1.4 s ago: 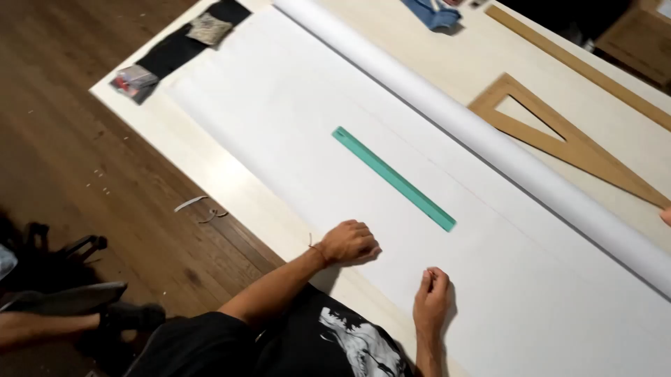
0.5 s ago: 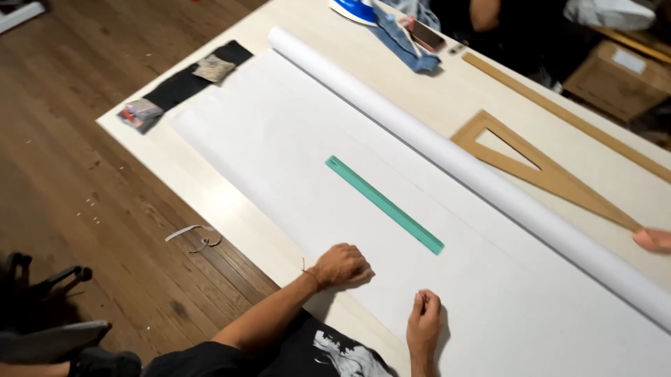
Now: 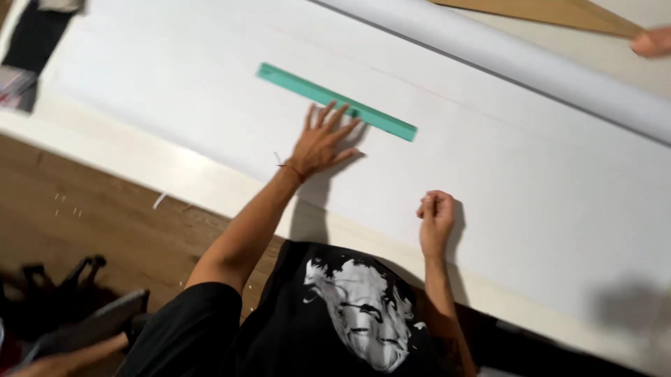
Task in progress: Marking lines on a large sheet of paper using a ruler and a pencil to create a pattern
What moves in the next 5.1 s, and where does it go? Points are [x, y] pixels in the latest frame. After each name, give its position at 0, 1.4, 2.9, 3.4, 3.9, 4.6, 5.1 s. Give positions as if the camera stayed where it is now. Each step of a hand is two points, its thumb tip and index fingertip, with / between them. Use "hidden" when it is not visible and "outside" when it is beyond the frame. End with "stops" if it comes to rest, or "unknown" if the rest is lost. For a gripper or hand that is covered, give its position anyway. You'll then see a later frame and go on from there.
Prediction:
green plastic ruler: [338, 102] [333, 92] [339, 90] [328, 86] stops
small orange marking chalk: hidden hidden [388, 139] [357, 91] [350, 86] [359, 96] [383, 70]
left hand: [360, 150]/[362, 120] [346, 146]/[350, 115] [346, 144]/[349, 108] stops
right hand: [430, 197]/[430, 193] [383, 140]/[386, 141] [386, 136]/[388, 139] [356, 93]/[357, 88] [349, 87]/[349, 77] [363, 99]/[358, 91] [386, 72]/[384, 66]

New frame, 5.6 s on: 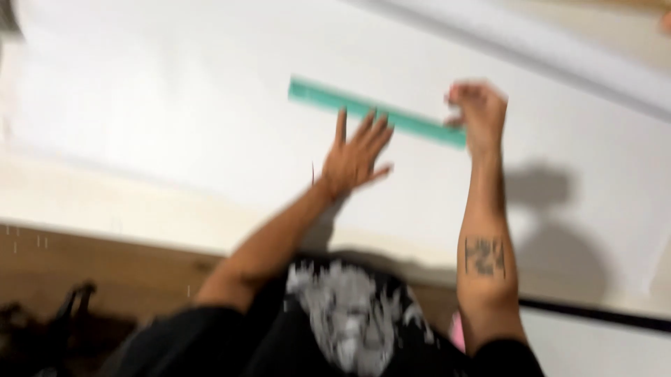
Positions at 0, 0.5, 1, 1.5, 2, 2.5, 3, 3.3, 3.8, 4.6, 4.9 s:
green plastic ruler: [379, 113] [369, 117] [360, 114] [366, 114] [407, 124] [412, 123] [412, 125] [412, 126] [410, 125] [446, 148] [446, 148]
small orange marking chalk: [453, 93] [462, 106] [442, 145] [444, 153] [481, 166] hidden hidden hidden hidden hidden hidden
left hand: [395, 166]/[394, 129] [387, 167]/[383, 129] [380, 164]/[376, 125] [383, 168]/[381, 126] [424, 176]/[420, 136] [426, 175]/[424, 135] [425, 176]/[424, 136] [423, 178]/[424, 138] [424, 178]/[424, 137] [534, 330]/[665, 127] outside
right hand: [455, 90]/[457, 87] [463, 107]/[466, 102] [444, 147]/[443, 140] [444, 152]/[444, 142] [483, 162]/[481, 154] [486, 162]/[485, 153] [483, 163]/[485, 149] [484, 165]/[486, 150] [482, 164]/[485, 149] [491, 166]/[484, 158] [491, 161]/[491, 157]

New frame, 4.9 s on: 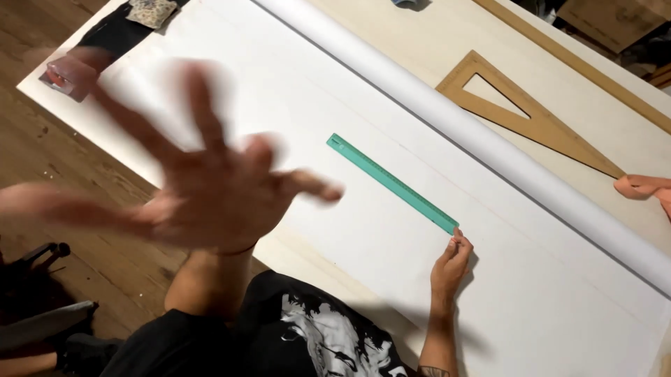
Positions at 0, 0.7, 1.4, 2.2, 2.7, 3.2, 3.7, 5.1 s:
green plastic ruler: [393, 184] [386, 182] [361, 172] [361, 172] [361, 172] [361, 172] [361, 166] [365, 172]
left hand: [43, 213]/[72, 78] [346, 200]/[353, 176] outside [45, 22]/outside [253, 92]/[279, 54] [244, 178]/[251, 165] [338, 191]/[347, 168] [244, 256]/[238, 261]
right hand: [455, 243]/[456, 239] [433, 234]/[436, 230] [395, 216]/[398, 216] [389, 212]/[390, 209] [385, 209]/[388, 206] [389, 206]/[392, 205] [391, 204]/[394, 197] [397, 214]/[399, 209]

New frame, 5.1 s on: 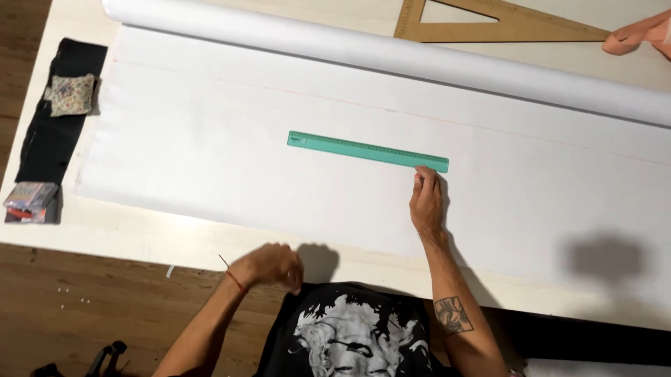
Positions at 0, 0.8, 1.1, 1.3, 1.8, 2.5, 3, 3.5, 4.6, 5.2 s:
left hand: [301, 286]/[297, 293] [362, 328]/[360, 309] [379, 306]/[372, 296] [422, 230]/[430, 219] [242, 241]/[319, 151] [377, 306]/[374, 299] [364, 292]/[362, 294] [367, 294]/[360, 299] [402, 342]/[369, 278] outside/[403, 309]
right hand: [418, 178]/[417, 171] [453, 208]/[450, 204] [447, 208]/[446, 207] [427, 262]/[416, 253] [570, 277]/[560, 273] [395, 271]/[396, 274] [380, 303]/[387, 297] [376, 303]/[382, 298] [420, 302]/[380, 269] [431, 331]/[397, 310]

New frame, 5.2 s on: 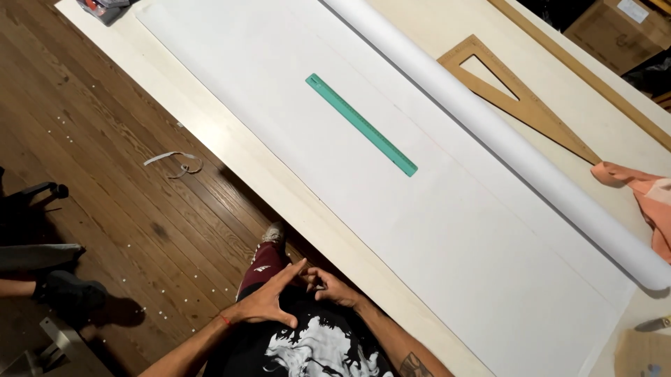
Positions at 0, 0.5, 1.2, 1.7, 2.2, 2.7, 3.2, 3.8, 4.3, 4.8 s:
left hand: [297, 324]/[304, 261] [300, 329]/[308, 266] [293, 331]/[295, 242] [308, 328]/[314, 224] [310, 323]/[312, 239] [312, 313]/[317, 231] [351, 215]/[345, 191] [431, 169]/[436, 160] [537, 300]/[597, 248] [335, 116]/[365, 107]
right hand: [313, 295]/[300, 273] [311, 293]/[297, 275] [319, 317]/[304, 259] [383, 287]/[350, 213] [354, 294]/[323, 238] [351, 289]/[324, 238] [381, 225]/[387, 228] [384, 231]/[391, 239] stops

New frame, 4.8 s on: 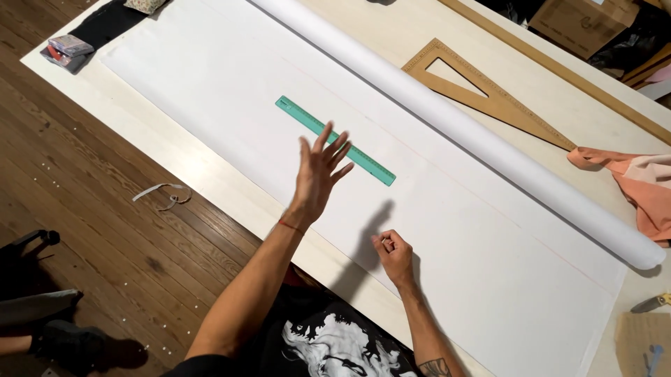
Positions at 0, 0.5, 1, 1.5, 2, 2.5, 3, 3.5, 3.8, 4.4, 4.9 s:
left hand: [299, 137]/[330, 123] [342, 219]/[335, 193] [314, 104]/[376, 72] [246, 134]/[302, 96] outside/[259, 259] [295, 161]/[342, 130] [314, 199]/[330, 196] [398, 237]/[403, 194] [407, 249]/[405, 204] [369, 222]/[367, 164] [384, 306]/[434, 243]
right hand: [373, 239]/[378, 244] [374, 238]/[379, 242] [380, 234]/[385, 241] [403, 241]/[401, 231] [381, 240]/[383, 231] [381, 237]/[374, 235] [376, 249]/[374, 243] [370, 246]/[369, 248] [359, 256]/[359, 251] [346, 251]/[351, 250] [294, 234]/[293, 232]

